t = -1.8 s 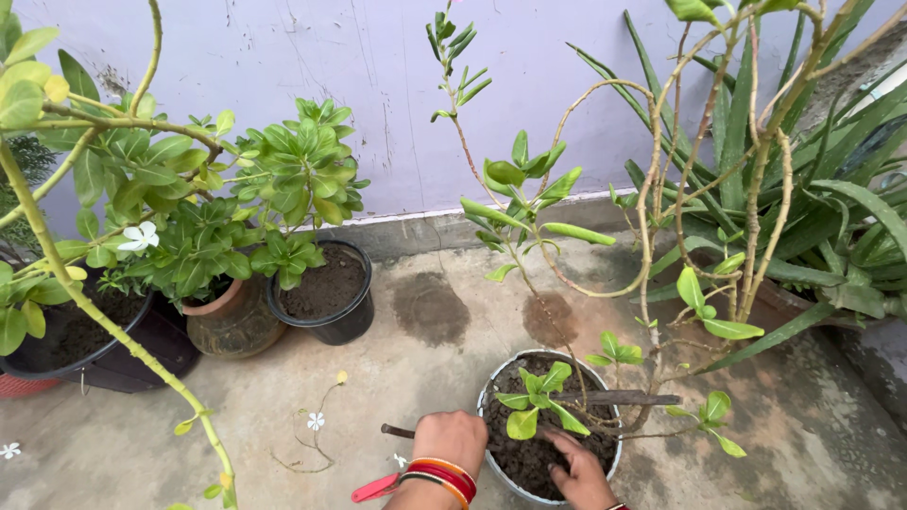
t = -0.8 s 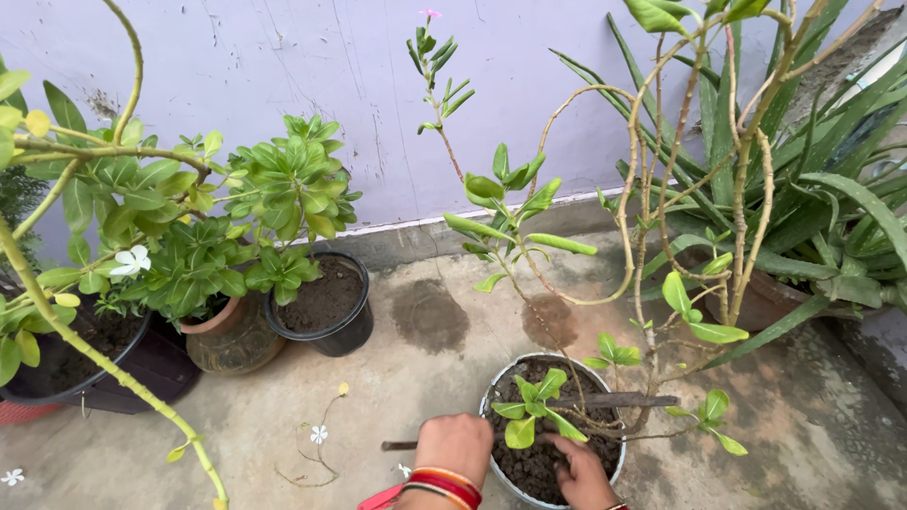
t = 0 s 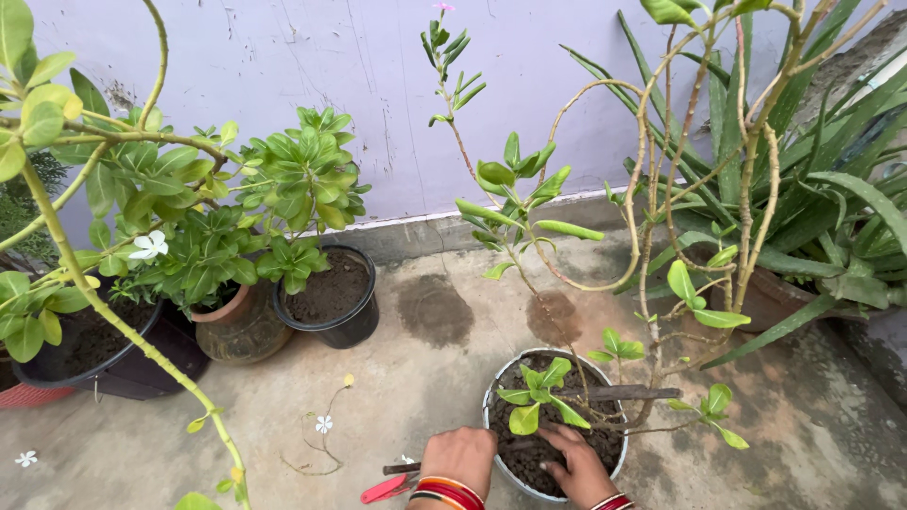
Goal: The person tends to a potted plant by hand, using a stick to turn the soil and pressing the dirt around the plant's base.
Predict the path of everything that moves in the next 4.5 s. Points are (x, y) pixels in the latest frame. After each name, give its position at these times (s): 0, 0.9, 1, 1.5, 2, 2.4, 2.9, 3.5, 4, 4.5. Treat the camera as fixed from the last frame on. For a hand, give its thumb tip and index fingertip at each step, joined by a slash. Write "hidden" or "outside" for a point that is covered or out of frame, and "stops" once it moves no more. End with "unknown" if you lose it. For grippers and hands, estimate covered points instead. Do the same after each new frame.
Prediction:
thin dark digging stick: (453, 458) (434, 444) (433, 441) (443, 474) (517, 488) (509, 478) (535, 489) (441, 457) (450, 455) (468, 457)
left hand: (476, 452)/(479, 457) (467, 433)/(468, 441) (464, 432)/(466, 440) (491, 468)/(488, 472) (509, 489)/(514, 487) (495, 478)/(505, 474) (515, 491)/(526, 486) (479, 449)/(495, 448) (485, 446)/(487, 451) (494, 457)/(503, 457)
right hand: (548, 469)/(537, 429) (545, 465)/(547, 437) (546, 467)/(550, 442) (585, 473)/(569, 454) (618, 458)/(622, 436) (611, 459)/(611, 435) (603, 467)/(590, 446) (595, 462)/(588, 445) (595, 465)/(586, 458) (585, 460)/(585, 448)

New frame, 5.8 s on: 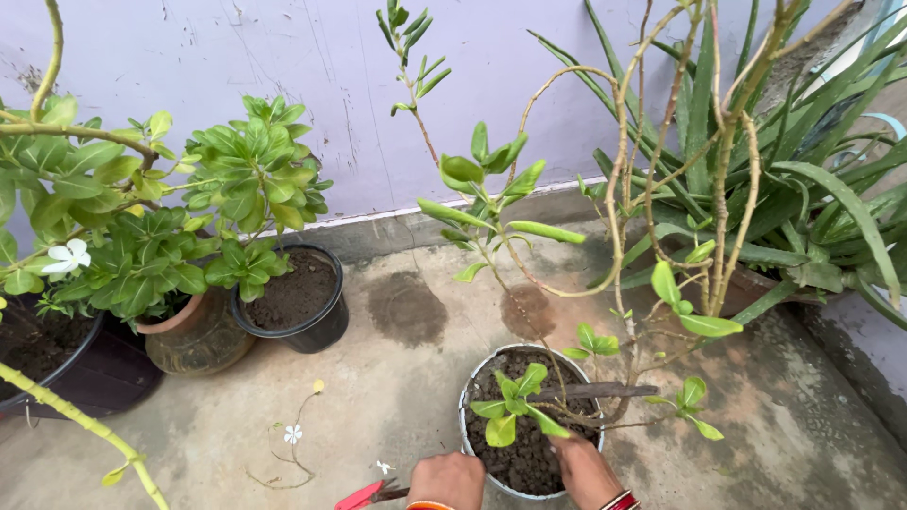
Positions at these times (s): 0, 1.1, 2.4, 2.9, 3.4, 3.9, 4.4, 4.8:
thin dark digging stick: (434, 487) (436, 488) (436, 490) (430, 482) (430, 477) (430, 475) (409, 452) (395, 438)
left hand: (465, 479)/(463, 482) (467, 480)/(465, 483) (467, 483)/(465, 485) (461, 473)/(458, 477) (462, 455)/(468, 457) (463, 449)/(470, 449) (422, 453)/(443, 451) (419, 432)/(432, 434)
right hand: (561, 453)/(549, 435) (541, 459)/(537, 437) (535, 481)/(525, 474) (550, 471)/(546, 445) (552, 483)/(536, 455) (541, 506)/(532, 491) (590, 493)/(586, 484) (619, 478)/(609, 474)

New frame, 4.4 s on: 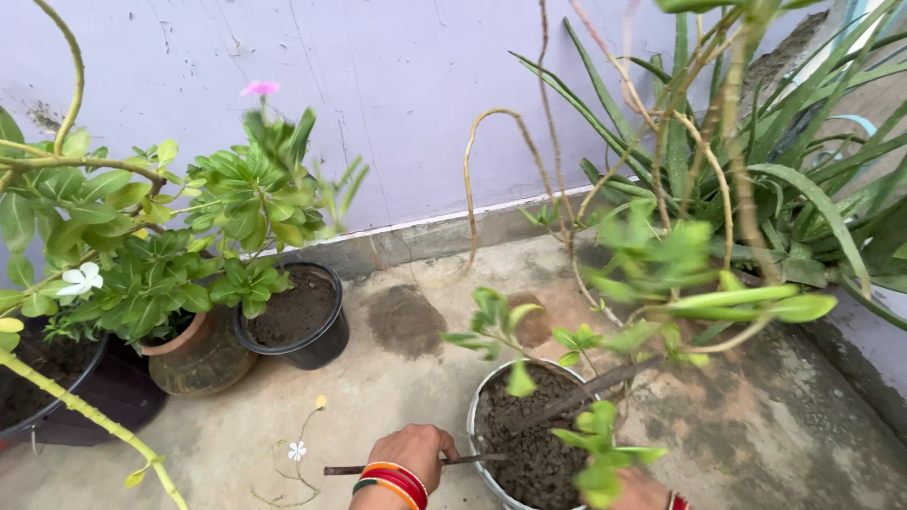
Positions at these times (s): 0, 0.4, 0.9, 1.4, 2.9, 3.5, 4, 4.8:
thin dark digging stick: (418, 463) (404, 451) (442, 455) (458, 426) (443, 410) (460, 435) (462, 427) (432, 408)
left hand: (431, 464)/(452, 461) (427, 444)/(440, 445) (442, 456)/(454, 449) (487, 419)/(484, 427) (471, 411)/(468, 421) (487, 434)/(485, 442) (484, 422)/(484, 430) (449, 410)/(453, 415)
right hand: (598, 499)/(593, 491) (625, 482)/(615, 479) (563, 452)/(550, 432) (557, 449)/(554, 425) (554, 459)/(544, 422) (561, 446)/(555, 429) (577, 443)/(559, 417) (556, 465)/(540, 429)

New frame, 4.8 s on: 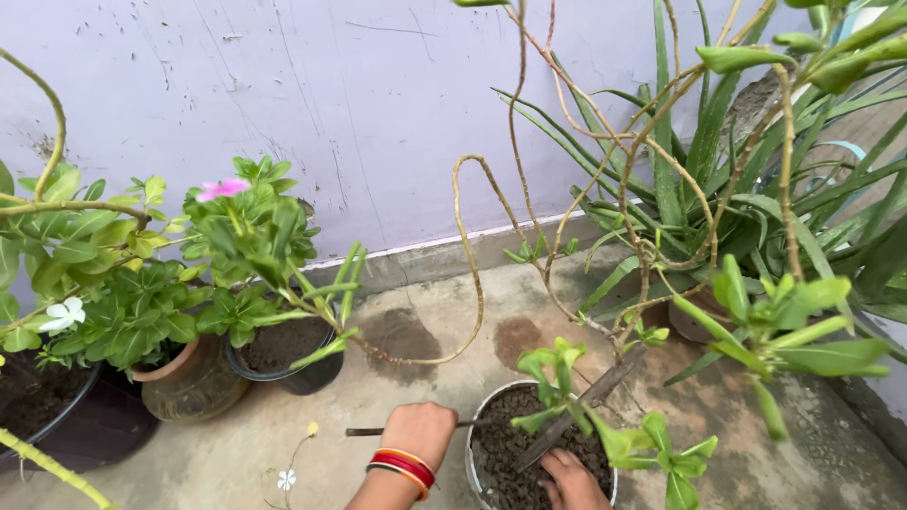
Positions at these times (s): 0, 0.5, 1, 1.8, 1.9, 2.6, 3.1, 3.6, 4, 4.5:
thin dark digging stick: (422, 426) (434, 433) (462, 423) (457, 456) (435, 460) (442, 484) (431, 496) (437, 499) (438, 505) (428, 493)
left hand: (439, 429)/(443, 434) (465, 432)/(460, 443) (488, 439)/(481, 442) (481, 465)/(476, 470) (466, 465)/(461, 472) (473, 484)/(470, 491) (465, 492)/(462, 496) (460, 499)/(460, 504) (468, 500)/(464, 505) (454, 491)/(456, 496)
right hand: (552, 488)/(536, 450) (554, 470)/(555, 447) (553, 468)/(556, 448) (556, 461)/(557, 436) (554, 465)/(554, 440) (548, 482)/(547, 446) (556, 485)/(546, 467) (541, 500)/(530, 464) (539, 502)/(525, 465) (541, 493)/(540, 464)

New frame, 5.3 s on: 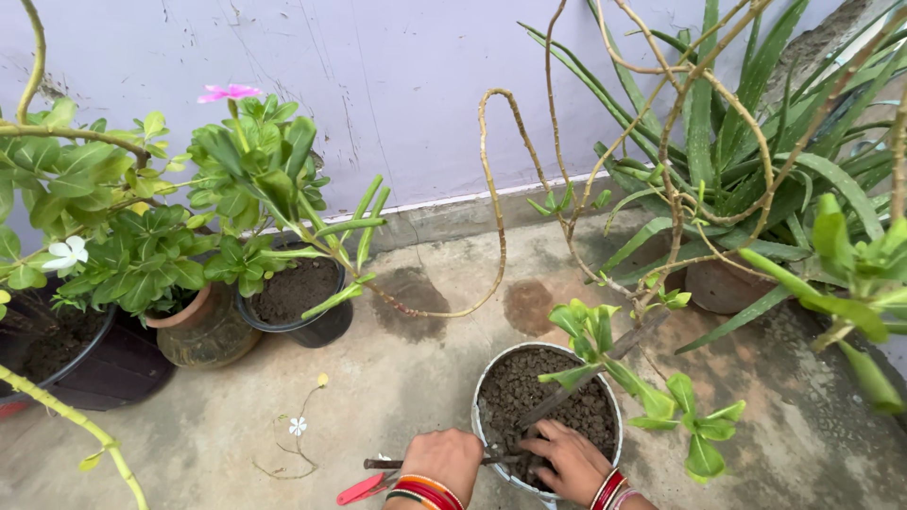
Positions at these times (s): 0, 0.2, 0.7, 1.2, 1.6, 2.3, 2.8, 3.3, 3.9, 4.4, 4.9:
thin dark digging stick: (442, 462) (439, 457) (418, 438) (426, 429) (468, 408) (453, 398) (468, 381) (494, 368) (500, 366) (501, 352) (513, 349)
left hand: (459, 458)/(461, 462) (452, 457)/(459, 457) (437, 436)/(444, 439) (459, 420)/(459, 428) (495, 400)/(495, 406) (490, 404)/(486, 410) (495, 389)/(491, 396) (513, 383)/(507, 375) (511, 387)/(503, 380) (523, 376)/(518, 368) (539, 363)/(532, 360)
right hand: (542, 476)/(522, 444) (542, 465)/(528, 447) (540, 458)/(539, 446) (555, 432)/(551, 415) stops

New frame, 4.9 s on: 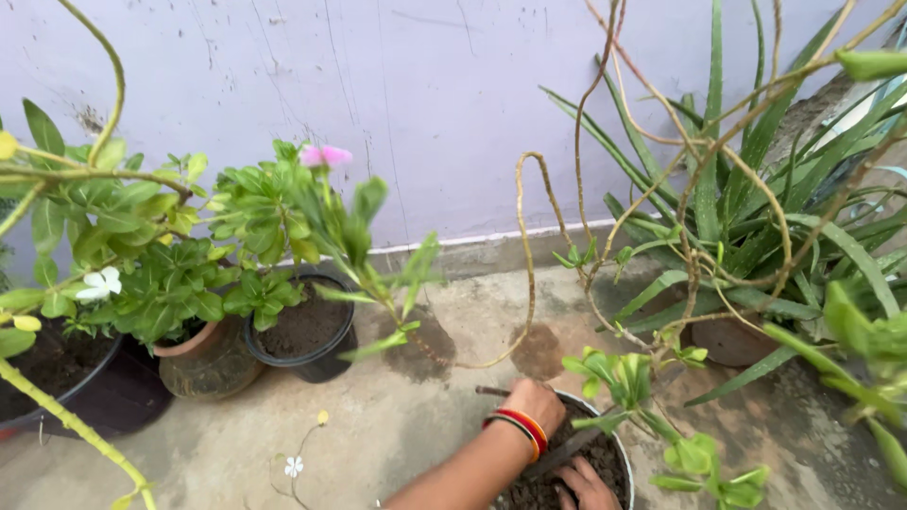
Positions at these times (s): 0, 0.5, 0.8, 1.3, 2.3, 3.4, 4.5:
thin dark digging stick: (520, 398) (500, 408) (448, 456) (513, 420) (536, 395) (461, 451) (512, 439)
left hand: (546, 414)/(540, 411) (532, 418)/(528, 420) (490, 460)/(485, 464) (533, 447)/(526, 437) (561, 423)/(554, 421) (501, 441)/(503, 435) (511, 437)/(519, 435)

